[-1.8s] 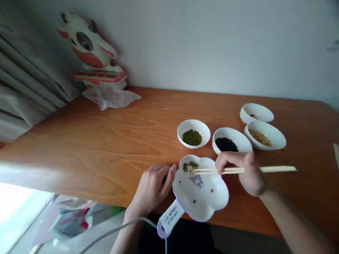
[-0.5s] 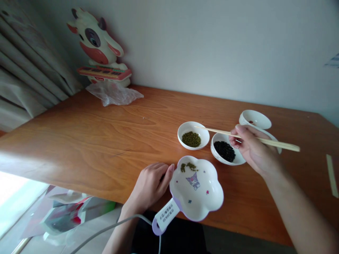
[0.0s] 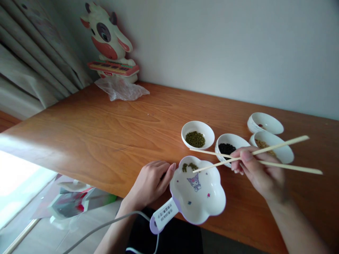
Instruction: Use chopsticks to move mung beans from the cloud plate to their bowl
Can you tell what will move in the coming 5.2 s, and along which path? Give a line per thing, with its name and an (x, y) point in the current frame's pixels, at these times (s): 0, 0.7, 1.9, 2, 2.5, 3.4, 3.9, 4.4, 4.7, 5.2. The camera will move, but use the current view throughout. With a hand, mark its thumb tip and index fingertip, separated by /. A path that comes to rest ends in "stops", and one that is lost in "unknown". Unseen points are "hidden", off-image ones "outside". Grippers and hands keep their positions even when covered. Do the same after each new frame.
pair of wooden chopsticks: (254, 157) (242, 187) (250, 185) (251, 185) (250, 186) (246, 186) (245, 190) (254, 188) (248, 185) (248, 183)
right hand: (242, 154)/(233, 157) (231, 185)/(214, 193) (238, 170)/(217, 180) (240, 170)/(218, 180) (237, 172)/(218, 180) (233, 172)/(217, 181) (228, 177)/(215, 182) (248, 170)/(222, 183) (246, 173)/(218, 181) (240, 165)/(219, 180)

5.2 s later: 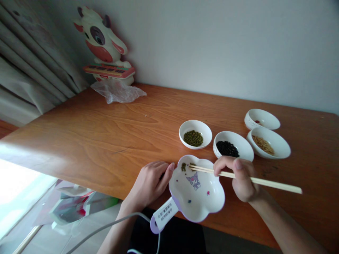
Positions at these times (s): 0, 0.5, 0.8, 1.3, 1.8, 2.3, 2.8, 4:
pair of wooden chopsticks: (245, 179) (268, 166) (269, 174) (247, 176) (269, 172) (261, 174) (249, 175) (247, 176)
right hand: (237, 162)/(218, 178) (286, 148)/(238, 155) (281, 157)/(234, 172) (241, 161)/(218, 177) (289, 151)/(235, 166) (264, 159)/(230, 178) (250, 162)/(222, 179) (247, 162)/(220, 178)

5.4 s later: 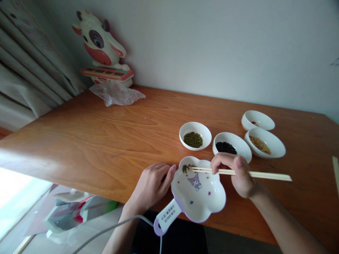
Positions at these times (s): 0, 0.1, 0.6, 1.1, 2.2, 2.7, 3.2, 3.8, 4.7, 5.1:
pair of wooden chopsticks: (241, 174) (241, 173) (250, 170) (250, 172) (238, 173) (266, 147) (237, 170) (236, 172) (238, 171) (234, 171)
right hand: (240, 159)/(216, 177) (238, 159)/(216, 177) (260, 152)/(225, 173) (256, 155)/(222, 171) (233, 157)/(215, 177) (287, 123)/(240, 143) (231, 152)/(212, 175) (228, 154)/(211, 175) (234, 153)/(213, 176) (227, 153)/(211, 177)

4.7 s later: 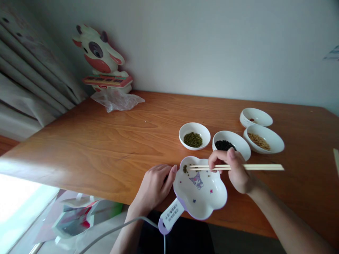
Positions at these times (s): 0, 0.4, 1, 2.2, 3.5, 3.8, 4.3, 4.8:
pair of wooden chopsticks: (236, 167) (233, 167) (233, 170) (237, 174) (234, 173) (234, 174) (236, 173) (252, 161)
right hand: (232, 151)/(213, 174) (225, 150)/(211, 175) (229, 155)/(212, 179) (229, 160)/(213, 180) (229, 161)/(211, 179) (229, 162)/(211, 179) (231, 159)/(211, 179) (264, 140)/(223, 160)

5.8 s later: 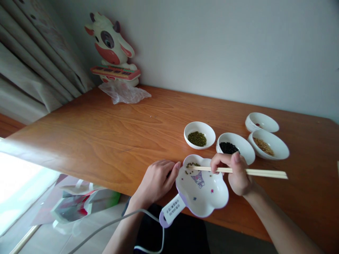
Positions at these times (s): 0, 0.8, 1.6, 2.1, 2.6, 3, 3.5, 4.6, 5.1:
pair of wooden chopsticks: (240, 171) (242, 170) (247, 170) (245, 170) (244, 171) (245, 171) (242, 171) (260, 167) (257, 175)
right hand: (235, 155)/(215, 175) (237, 155)/(217, 174) (244, 154)/(221, 173) (242, 155)/(219, 174) (241, 156)/(219, 175) (245, 156)/(219, 175) (239, 156)/(216, 174) (258, 148)/(229, 169) (249, 160)/(227, 176)

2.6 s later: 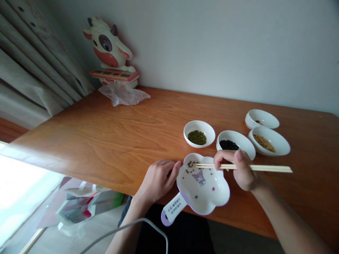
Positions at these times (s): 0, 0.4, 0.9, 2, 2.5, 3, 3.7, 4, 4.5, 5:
pair of wooden chopsticks: (244, 167) (245, 167) (242, 168) (260, 163) (257, 171) (253, 170) (262, 163) (268, 155) (268, 209) (277, 235)
right hand: (240, 152)/(219, 172) (244, 153)/(219, 172) (239, 153)/(216, 171) (257, 144)/(229, 167) (249, 156)/(228, 173) (244, 156)/(224, 174) (273, 144)/(233, 166) (286, 133)/(239, 147) (256, 186)/(233, 192) (271, 204)/(235, 201)

